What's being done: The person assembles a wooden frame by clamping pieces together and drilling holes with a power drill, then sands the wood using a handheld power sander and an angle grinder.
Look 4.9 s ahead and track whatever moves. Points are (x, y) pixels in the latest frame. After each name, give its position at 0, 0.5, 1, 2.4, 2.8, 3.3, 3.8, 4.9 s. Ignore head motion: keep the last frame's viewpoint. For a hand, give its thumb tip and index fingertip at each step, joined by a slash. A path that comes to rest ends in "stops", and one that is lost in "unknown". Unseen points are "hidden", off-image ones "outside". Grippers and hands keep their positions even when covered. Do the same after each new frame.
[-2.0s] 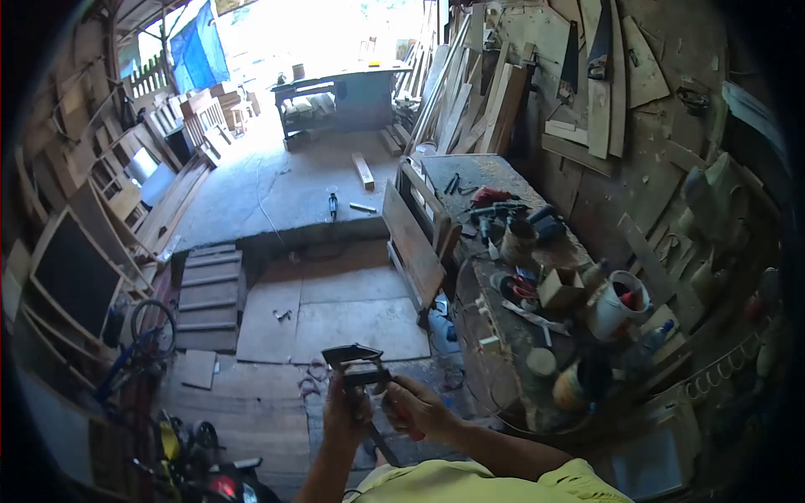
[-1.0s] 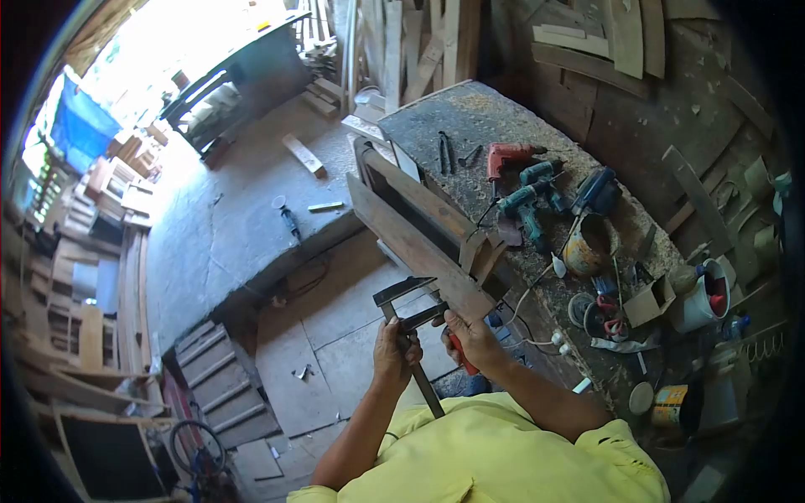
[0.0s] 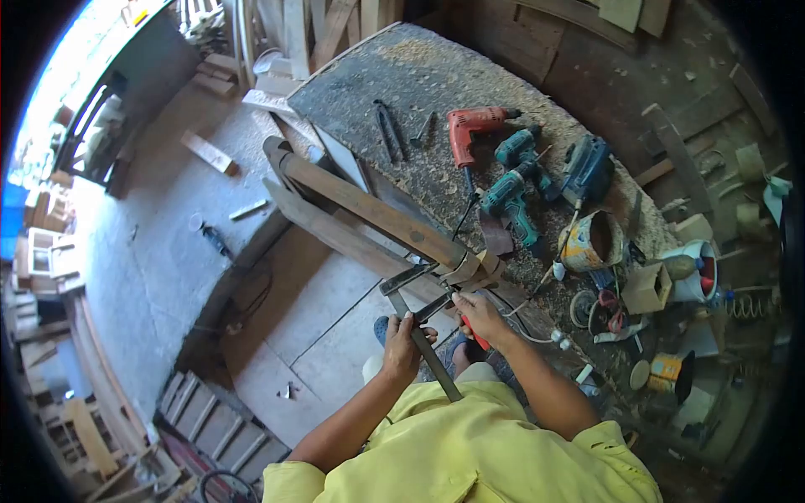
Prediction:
metal bar clamp with red handle: (428, 311) (456, 315) (461, 318) (457, 314) (456, 317) (459, 321) (457, 310) (462, 304)
left hand: (410, 314)/(412, 321) (440, 324)/(442, 322) (451, 326)/(455, 326) (440, 326)/(452, 325) (438, 327)/(449, 329) (435, 332)/(452, 332) (435, 319)/(449, 322) (449, 320)/(471, 318)
right hand: (456, 296)/(449, 310) (472, 291)/(475, 309) (479, 292)/(488, 309) (473, 291)/(469, 295) (477, 298)/(477, 308) (481, 308)/(479, 308) (478, 296)/(477, 302) (496, 299)/(504, 286)

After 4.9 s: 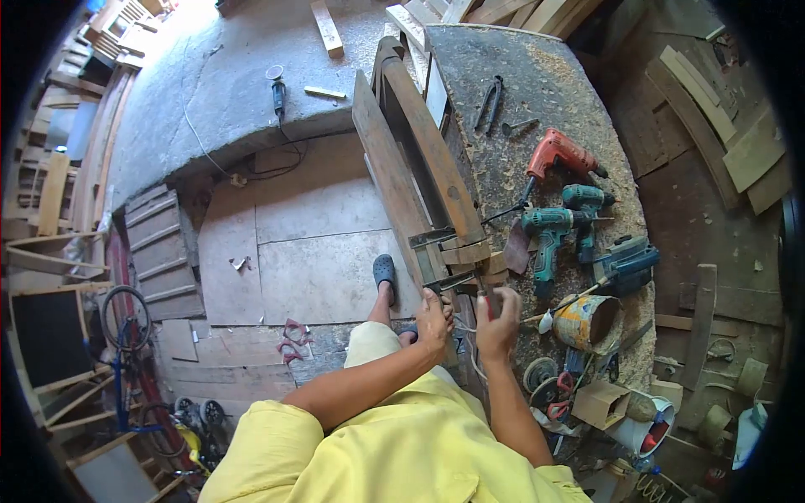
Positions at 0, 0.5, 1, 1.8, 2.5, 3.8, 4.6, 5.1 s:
metal bar clamp with red handle: (448, 283) (446, 284) (454, 283) (445, 290) (424, 297) (424, 298) (433, 297) (439, 298)
wooden frame with boards: (413, 157) (413, 157) (417, 159) (417, 163) (399, 175) (400, 186) stops
left hand: (427, 287)/(446, 301) (427, 289)/(445, 300) (434, 306)/(422, 308) (460, 257)/(478, 243) (448, 270)/(465, 252) (460, 272)/(476, 253) (460, 275)/(459, 259) (462, 276)/(463, 259)
right hand: (481, 298)/(496, 293) (440, 330)/(436, 339) (438, 303)/(443, 301) (429, 306)/(436, 303) (407, 315)/(415, 316) (414, 317)/(416, 312) (427, 329)/(431, 322) (467, 334)/(484, 328)

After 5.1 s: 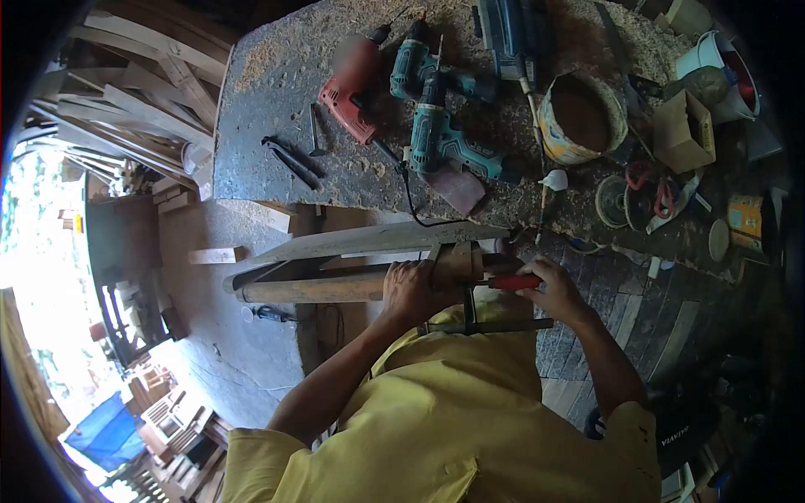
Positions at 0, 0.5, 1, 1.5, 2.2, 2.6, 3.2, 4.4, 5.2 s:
wooden frame with boards: (362, 268) (364, 268) (364, 268) (361, 269) (348, 273) (343, 272) (339, 272) (350, 267) (347, 258)
left hand: (452, 290)/(437, 278) (451, 290)/(435, 279) (452, 289)/(436, 278) (456, 297)/(440, 282) (442, 303)/(430, 286) (438, 301)/(426, 284) (431, 310)/(426, 283) (282, 282)/(265, 280) (265, 263)/(271, 264)
right hand: (522, 293)/(523, 272) (512, 273)/(517, 266) (510, 279)/(509, 274) (499, 310)/(487, 286) (488, 301)/(502, 282) (499, 311)/(513, 301) (489, 316)/(505, 300) (499, 289)/(508, 283) (492, 289)/(506, 278)

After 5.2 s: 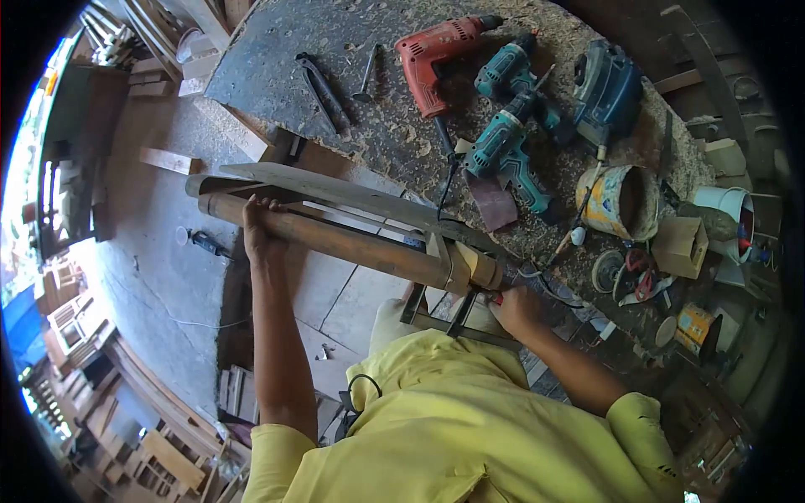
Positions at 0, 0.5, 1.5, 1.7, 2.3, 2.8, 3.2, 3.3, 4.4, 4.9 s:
metal bar clamp with red handle: (462, 317) (464, 311) (453, 334) (455, 326) stops
wooden frame with boards: (356, 226) (354, 218) (361, 240) (364, 236) (374, 237) (381, 243) (400, 249) (400, 249) (418, 254) (427, 257)
teal cordless drill with drill bit: (499, 147) (499, 147) (499, 147) (499, 147) (503, 158) (570, 369) (549, 345) (549, 341) (542, 333) (544, 332)
left hand: (252, 197)/(257, 199) (253, 188)/(258, 187) (432, 312)/(445, 284) (433, 309)/(446, 281) (442, 306)/(455, 275) (443, 306)/(440, 276) (435, 307)/(438, 272) (434, 307)/(438, 272) (463, 296)/(449, 266) (479, 297)/(468, 283)
right hand: (485, 306)/(499, 299) (484, 308)/(500, 302) (489, 328)/(497, 317) (515, 294)/(521, 279) (523, 190)/(542, 154) (550, 375)/(569, 344) (536, 361)/(535, 358) (536, 357)/(534, 356) (532, 349)/(525, 344) (534, 349)/(528, 345)

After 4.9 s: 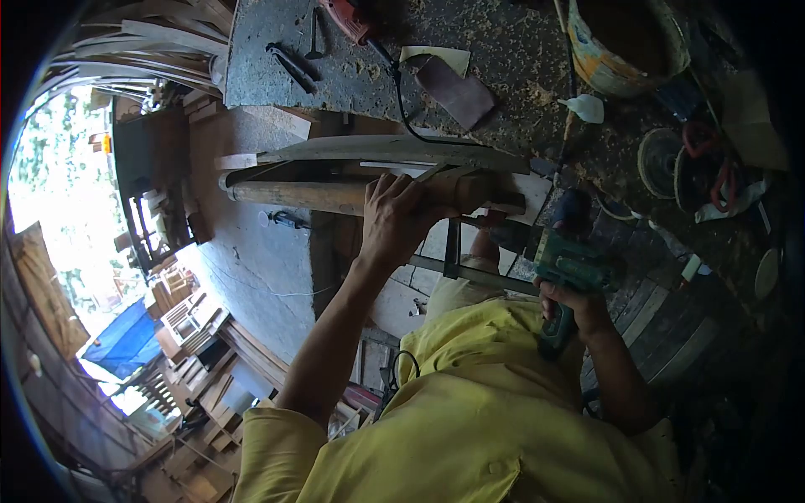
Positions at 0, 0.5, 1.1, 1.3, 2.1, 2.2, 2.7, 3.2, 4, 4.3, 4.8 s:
metal bar clamp with red handle: (453, 253) (453, 253) (453, 253) (453, 253) (453, 253) (453, 253) (438, 280) (377, 327) (346, 350) (366, 362) (391, 356)
wooden frame with boards: (361, 175) (366, 182) (372, 176) (372, 168) (368, 163) (367, 165) (348, 196) (291, 268) (285, 302) (305, 316) (339, 337)
teal cordless drill with drill bit: (569, 262) (572, 245) (565, 248) (564, 243) (566, 243) (567, 244) (554, 281) (425, 369) (302, 385) (327, 403) (333, 422)
left hand: (450, 212)/(429, 196) (443, 212)/(426, 203) (439, 207)/(421, 199) (437, 206)/(418, 189) (405, 194)/(394, 190) (401, 186)/(384, 194) (419, 253)/(384, 235) (346, 316)/(325, 295) (308, 352)/(300, 341) (329, 366)/(321, 355) (370, 375)/(370, 364)
right hand: (546, 285)/(543, 279) (549, 277)/(549, 271) (543, 280)/(543, 271) (543, 278)/(542, 269) (543, 277)/(538, 265) (543, 277)/(540, 261) (529, 311)/(528, 301) (420, 377)/(426, 367) (307, 401)/(318, 389) (328, 417)/(338, 403) (343, 430)/(347, 420)

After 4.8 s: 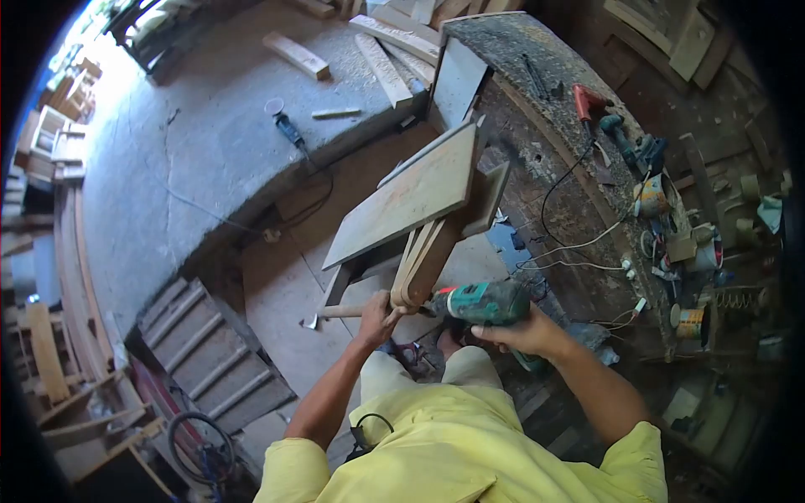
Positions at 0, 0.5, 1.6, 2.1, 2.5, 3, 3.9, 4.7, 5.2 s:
metal bar clamp with red handle: (430, 303) (435, 302) (394, 371) (392, 398) (391, 398) (382, 398) (373, 403) stops
wooden frame with boards: (400, 239) (389, 265) (352, 342) (348, 377) (347, 377) (339, 372) (340, 367) (348, 365) (350, 365)
teal cordless drill with drill bit: (484, 303) (457, 333) (394, 421) (389, 424) (400, 414) (415, 411) (424, 414) stops
left hand: (410, 309)/(392, 303) (401, 333)/(396, 319) (363, 394)/(358, 371) (365, 401)/(360, 378) (364, 399)/(361, 380) (364, 397)/(355, 376) (366, 393)/(356, 377) (374, 391)/(360, 377) (374, 390)/(361, 376)
right hand: (476, 333)/(477, 319) (448, 362)/(452, 346) (401, 438)/(399, 422) (398, 439)/(401, 426) (407, 429)/(407, 414) (423, 424)/(418, 413) (434, 415)/(431, 405) (441, 406)/(438, 395) (440, 406)/(437, 395)

